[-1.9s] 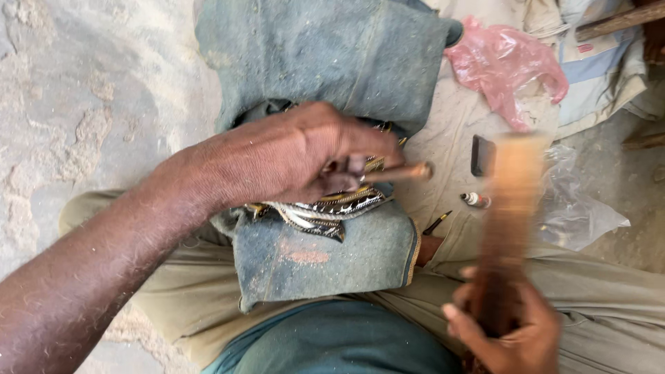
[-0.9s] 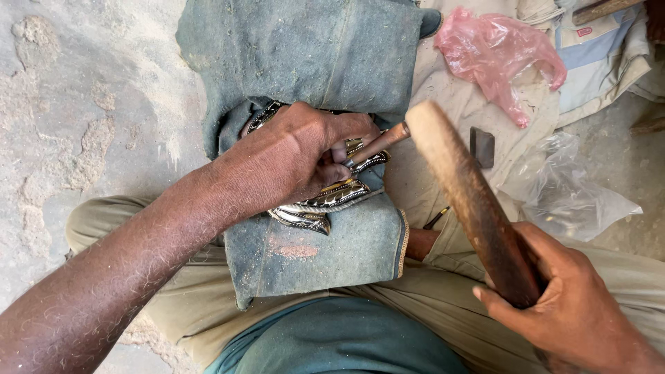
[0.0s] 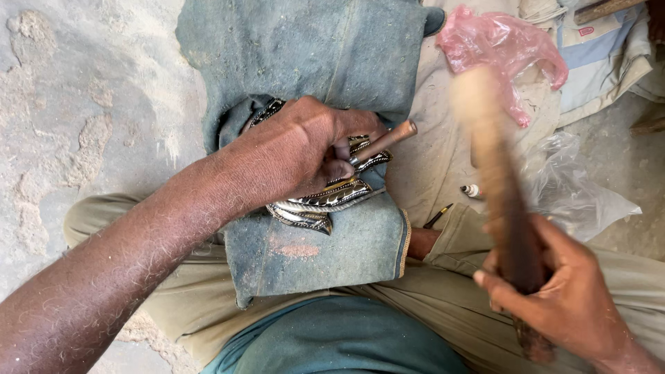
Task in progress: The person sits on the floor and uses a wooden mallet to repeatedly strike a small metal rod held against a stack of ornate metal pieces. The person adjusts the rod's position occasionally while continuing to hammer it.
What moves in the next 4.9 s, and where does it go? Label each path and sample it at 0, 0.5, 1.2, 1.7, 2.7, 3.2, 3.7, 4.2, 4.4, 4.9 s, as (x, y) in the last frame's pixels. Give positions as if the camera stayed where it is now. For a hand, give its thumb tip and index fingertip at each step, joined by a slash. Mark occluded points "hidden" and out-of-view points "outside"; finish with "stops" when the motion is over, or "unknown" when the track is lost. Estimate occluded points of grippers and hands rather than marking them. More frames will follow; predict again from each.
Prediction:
wooden mallet stick: (505, 208) (552, 196) (491, 216) (528, 205) (568, 179) (630, 38) (465, 75) (459, 70) (469, 57) (440, 75)
small metal rod: (382, 143) (385, 147) (381, 144) (386, 145) (344, 117) (338, 110) (347, 114) (346, 117) (344, 114) (337, 118)
left hand: (342, 172)/(390, 133) (344, 170)/(378, 133) (340, 168)/(385, 132) (342, 169)/(389, 134) (319, 152)/(333, 127) (317, 144)/(339, 105) (327, 146)/(347, 101) (324, 144)/(345, 101) (323, 144)/(341, 103) (318, 146)/(334, 107)
right hand: (481, 283)/(495, 243) (491, 284)/(497, 228) (501, 287)/(509, 238) (487, 295)/(495, 247) (534, 266)/(542, 214) (548, 126)/(577, 83) (494, 90)/(501, 71) (479, 96)/(488, 83) (478, 95)/(486, 83) (497, 90)/(499, 69)

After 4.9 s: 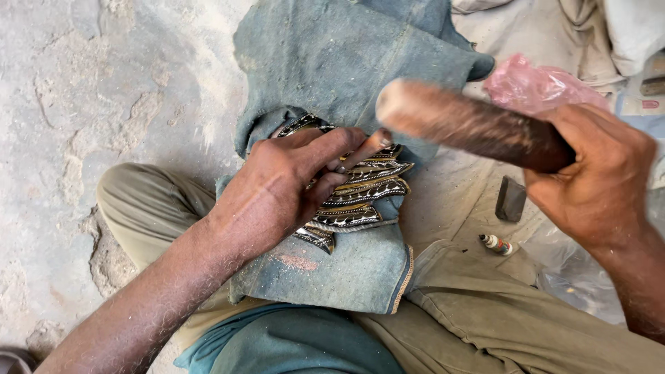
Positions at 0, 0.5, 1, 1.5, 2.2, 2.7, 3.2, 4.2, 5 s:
wooden mallet stick: (480, 127) (508, 121) (618, 107) (493, 129) (622, 95) (628, 132) (565, 143) (521, 145) (546, 149)
small metal rod: (366, 151) (364, 155) (367, 154) (363, 156) (362, 161) (365, 166) (367, 173) stops
left hand: (342, 172)/(365, 141) (336, 175)/(367, 140) (338, 179)/(367, 141) (339, 178)/(362, 146) (336, 181)/(358, 150) (329, 187)/(358, 153) (342, 189)/(374, 159) stops
right hand: (535, 156)/(541, 136) (523, 150)/(528, 141) (528, 148)/(536, 130) (535, 155)/(544, 124) (533, 142)/(551, 129) (524, 148)/(545, 127) (524, 162)/(533, 144) (514, 163)/(523, 157) (516, 163)/(522, 156)

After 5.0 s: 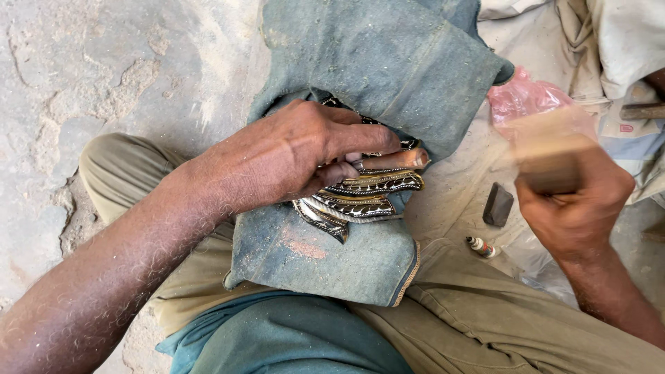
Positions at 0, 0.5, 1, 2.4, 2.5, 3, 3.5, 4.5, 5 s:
wooden mallet stick: (549, 154) (540, 155) (604, 154) outside outside (521, 128) outside (537, 140) (638, 151)
small metal rod: (394, 161) (389, 161) (393, 160) (332, 102) (336, 107) (341, 111) (348, 121) (352, 135) (364, 141)
left hand: (357, 178)/(401, 150) (350, 179)/(400, 145) (352, 176)/(397, 143) (335, 149)/(328, 108) (336, 149)/(330, 103) (332, 159)/(343, 105) (332, 159)/(343, 107) (338, 168)/(359, 119) (339, 173)/(369, 128)
right hand: (518, 166)/(527, 159) (523, 167)/(533, 154) (522, 165)/(534, 162) outside (622, 232)/outside (541, 209)/(555, 109) (546, 208)/(591, 128) (531, 251)/(561, 217) (522, 258)/(565, 231)

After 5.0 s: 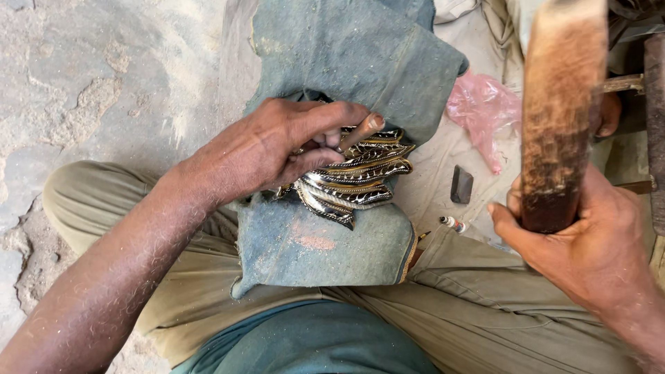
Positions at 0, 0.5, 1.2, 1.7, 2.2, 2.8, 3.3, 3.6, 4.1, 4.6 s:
wooden mallet stick: (561, 119) (469, 171) (469, 180) (556, 164) (585, 179) (474, 220) (472, 213) (499, 216) (604, 141) (587, 94)
small metal rod: (361, 133) (365, 140) (365, 145) (368, 124) (386, 149) (384, 158) (377, 164) (382, 138) (342, 113) (355, 134)
left hand: (340, 165)/(365, 121) (345, 164)/(379, 119) (340, 169)/(384, 125) (346, 153)/(382, 113) (354, 172)/(395, 136) (349, 177)/(395, 143) (348, 174)/(396, 142) (359, 162)/(398, 131) (337, 153)/(352, 103) (338, 164)/(364, 120)
right hand: (495, 218)/(522, 189) (494, 220)/(518, 194) (490, 217)/(512, 208) (491, 231)/(508, 212) (494, 271)/(520, 238) (460, 273)/(488, 244) (458, 274)/(482, 248) (459, 275)/(477, 247) (525, 200)/(549, 172) (548, 190)/(553, 151)

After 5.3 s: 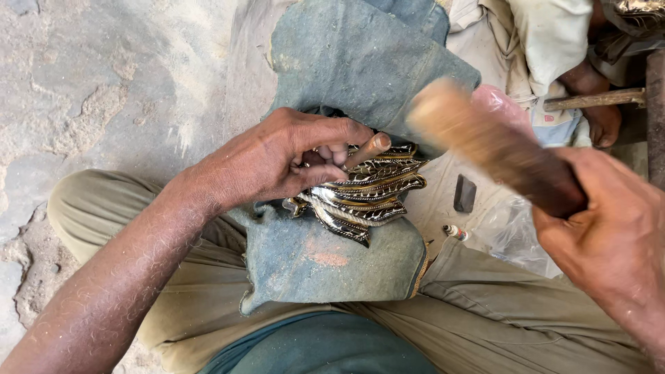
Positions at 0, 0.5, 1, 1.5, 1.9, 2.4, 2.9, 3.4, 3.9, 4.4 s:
wooden mallet stick: (499, 148) (607, 136) (532, 120) (602, 110) (474, 150) (482, 161) (481, 143) (552, 124) (499, 138) (508, 142)
small metal rod: (367, 152) (372, 148) (355, 127) (365, 138) (361, 145) (366, 151) (355, 155) (410, 132) (426, 130) (420, 138)
left hand: (344, 181)/(381, 136) (349, 184)/(380, 139) (345, 168)/(357, 125) (345, 170)/(367, 128) (347, 174)/(372, 130) (346, 177)/(376, 136) (346, 174)/(371, 149) (387, 163)/(412, 122) (394, 155)/(434, 119) (395, 159)/(426, 130)
right hand: (537, 193)/(545, 163) (526, 191)/(542, 170) (545, 187)/(560, 166) (541, 182)/(542, 151) (533, 186)/(536, 160) (531, 192)/(548, 168) (555, 185)/(559, 164) (519, 186)/(531, 173) (474, 182)/(485, 169) (461, 188)/(469, 174)

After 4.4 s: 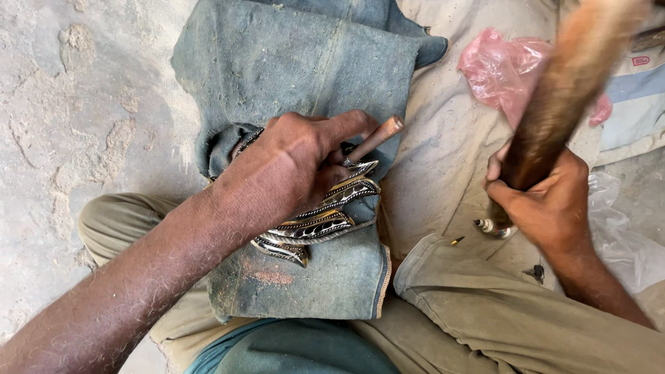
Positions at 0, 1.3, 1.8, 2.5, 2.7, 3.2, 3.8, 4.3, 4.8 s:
wooden mallet stick: (556, 109) (568, 131) (459, 144) (459, 140) (530, 116) (496, 116) (463, 137) (475, 115) (532, 113)
small metal rod: (374, 141) (376, 144) (373, 145) (371, 148) (373, 150) (366, 149) (369, 148) (361, 148) (365, 153)
left hand: (348, 170)/(378, 131) (347, 172)/(382, 131) (349, 172)/(375, 135) (341, 173)/(375, 133) (345, 173)/(378, 137) (343, 173)/(371, 136) (337, 177)/(368, 136) (336, 170)/(365, 136) (335, 179)/(368, 135)

